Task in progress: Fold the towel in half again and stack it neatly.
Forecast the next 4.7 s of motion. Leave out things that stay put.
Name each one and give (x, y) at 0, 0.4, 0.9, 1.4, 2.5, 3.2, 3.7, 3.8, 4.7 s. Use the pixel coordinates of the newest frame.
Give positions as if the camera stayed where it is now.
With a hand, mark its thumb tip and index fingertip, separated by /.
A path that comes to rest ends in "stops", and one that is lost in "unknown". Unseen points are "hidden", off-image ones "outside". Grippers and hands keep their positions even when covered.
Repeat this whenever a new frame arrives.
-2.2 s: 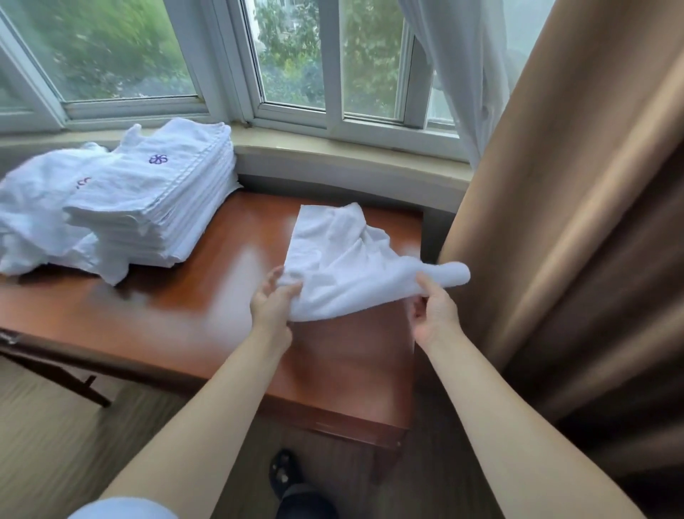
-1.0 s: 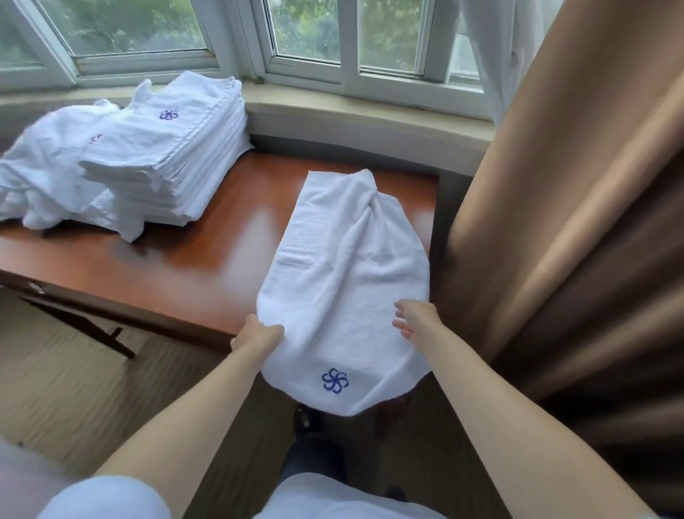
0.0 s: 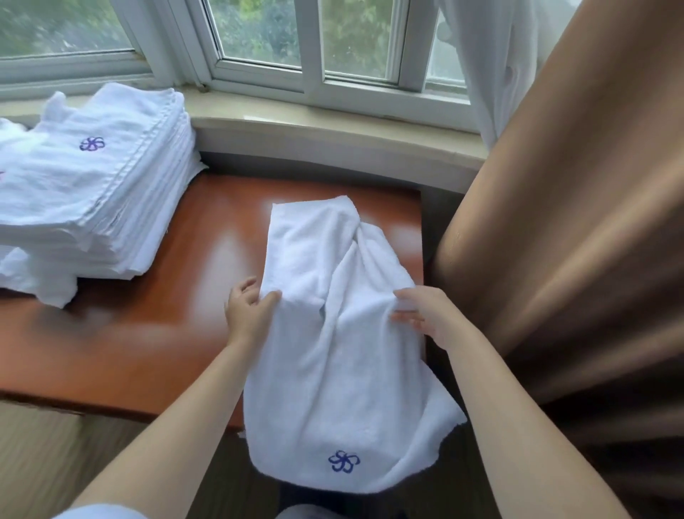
white towel with purple flower: (337, 332) (356, 393) (335, 354) (316, 268) (326, 261) (308, 257) (317, 297) (318, 302) (321, 318)
left hand: (275, 291)/(273, 298) (234, 281)/(220, 329) (156, 274)/(153, 315) (223, 201)/(223, 201) (267, 281)/(272, 271) (253, 286)/(250, 287) (250, 335)/(242, 342) (245, 343)/(239, 354) (230, 405)/(223, 413)
right hand: (394, 294)/(396, 294) (459, 269)/(458, 237) (479, 239)/(479, 241) (396, 185)/(398, 188) (390, 282)/(394, 276) (328, 303)/(328, 304) (429, 325)/(427, 337) (435, 330)/(431, 337) (426, 359)/(431, 357)

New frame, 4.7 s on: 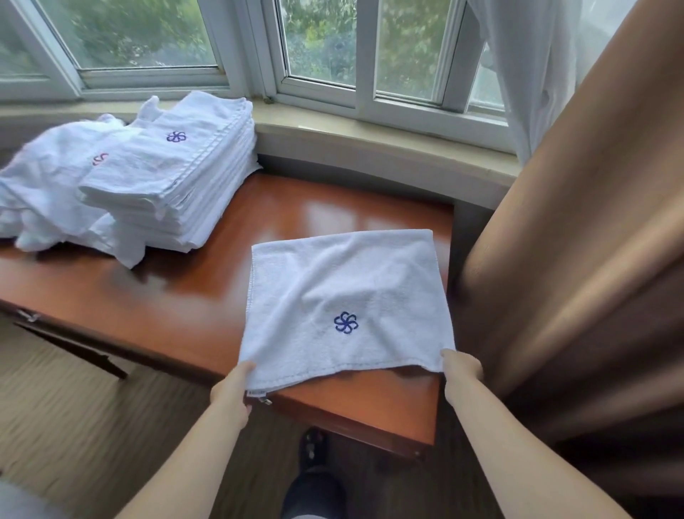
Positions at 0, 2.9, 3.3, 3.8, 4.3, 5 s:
white towel with purple flower: (345, 303) (350, 291) (344, 295) (347, 292) (353, 293) (327, 269)
left hand: (257, 365)/(249, 373) (254, 330)/(249, 335) (264, 279)/(248, 289) (261, 263)/(257, 275) (214, 256)/(217, 257) (252, 241)/(245, 250)
right hand: (440, 355)/(445, 357) (456, 335)/(461, 338) (434, 292)/(437, 291) (445, 270)/(443, 280) (491, 250)/(478, 252) (413, 241)/(430, 245)

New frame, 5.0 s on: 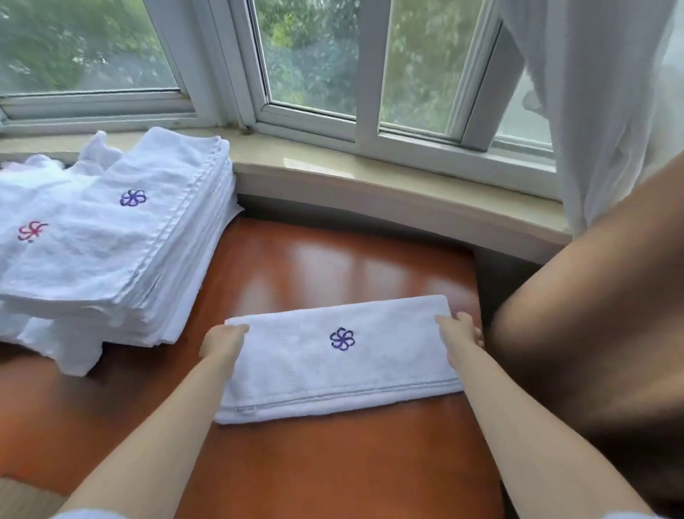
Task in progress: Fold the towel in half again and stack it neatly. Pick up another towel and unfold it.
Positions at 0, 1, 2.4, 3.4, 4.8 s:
white towel with purple flower: (342, 355) (348, 360) (303, 469) outside outside
left hand: (245, 325)/(234, 334) (234, 371)/(224, 370) (201, 457)/(218, 432) outside outside
right hand: (444, 315)/(461, 315) (464, 339)/(457, 337) (375, 341)/(382, 324) outside/(31, 188) (6, 140)/(23, 135)

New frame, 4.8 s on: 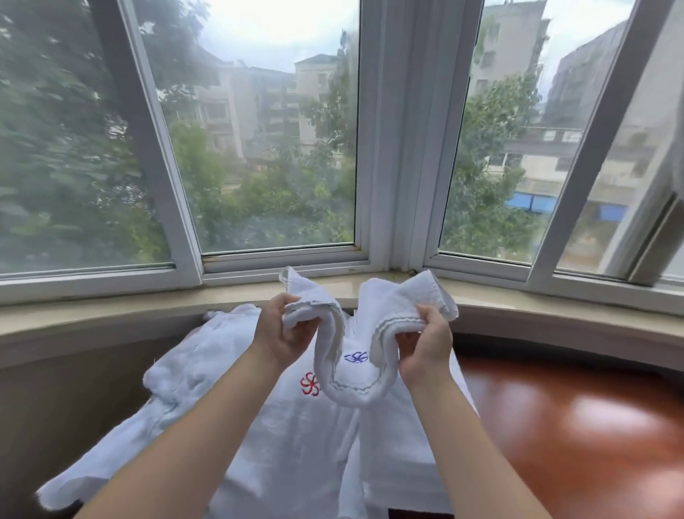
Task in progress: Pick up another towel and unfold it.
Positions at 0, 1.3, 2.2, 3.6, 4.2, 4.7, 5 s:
white towel with purple flower: (361, 358) (411, 285) (396, 340) (341, 362) stops
white towel with red flower: (283, 423) (283, 423) (283, 423) (283, 423) (256, 388) (199, 379) (146, 382)
left hand: (304, 301)/(304, 303) (389, 225)/(385, 208) (369, 308)/(375, 293) (239, 369)/(258, 354) (231, 370)/(239, 360) (200, 331)/(201, 335) (164, 295)/(162, 301)
right hand: (410, 307)/(412, 302) (444, 314)/(470, 301) (417, 419)/(417, 421) (277, 447)/(266, 461) (277, 426)/(291, 431) (221, 364)/(220, 372) (166, 377)/(198, 359)

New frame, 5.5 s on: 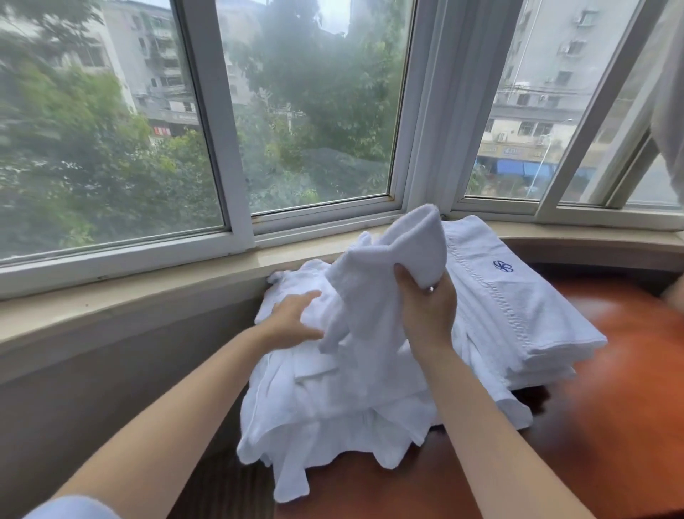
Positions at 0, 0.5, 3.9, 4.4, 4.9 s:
white towel with red flower: (379, 294) (383, 304) outside outside (615, 320)
left hand: (319, 335)/(319, 303) (336, 298)/(332, 298) outside outside (659, 303)/(632, 300)
right hand: (394, 264)/(405, 268) (405, 283)/(411, 277) outside outside outside

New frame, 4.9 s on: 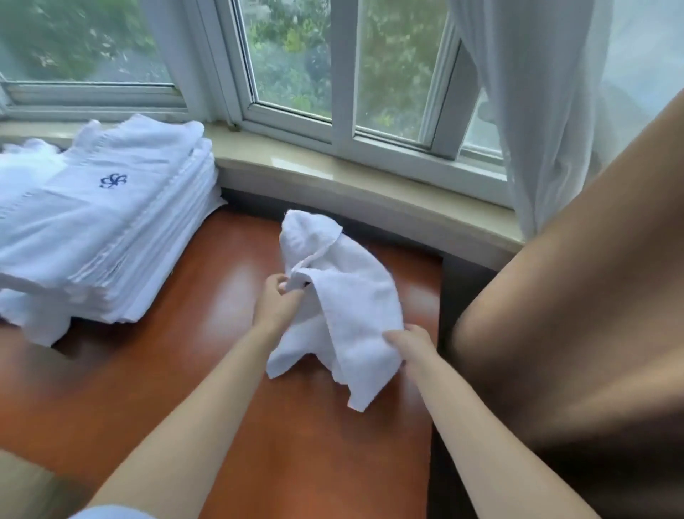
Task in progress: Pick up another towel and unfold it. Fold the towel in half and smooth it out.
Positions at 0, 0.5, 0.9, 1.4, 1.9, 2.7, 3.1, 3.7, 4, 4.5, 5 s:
white towel with red flower: (337, 305) (340, 317) (358, 339) (374, 371) (359, 362) (359, 364) (371, 386) (365, 388) (350, 377) (354, 366) (349, 364)
left hand: (300, 291)/(287, 277) (303, 393)/(304, 396) (329, 426)/(335, 425) (337, 489)/(316, 450) (373, 426)/(373, 426) (378, 466)/(384, 467) outside (321, 507)/outside (273, 386)/(282, 390) (270, 321)/(276, 309) (320, 334)/(300, 328)
right hand: (382, 337)/(386, 333) (403, 359)/(389, 361) (393, 429)/(419, 378) (462, 414)/(454, 422) (399, 360)/(386, 353) (424, 405)/(415, 393) (429, 449)/(429, 430) (384, 395)/(392, 370) (316, 348)/(335, 348) (406, 271)/(395, 269) (347, 324)/(360, 321)

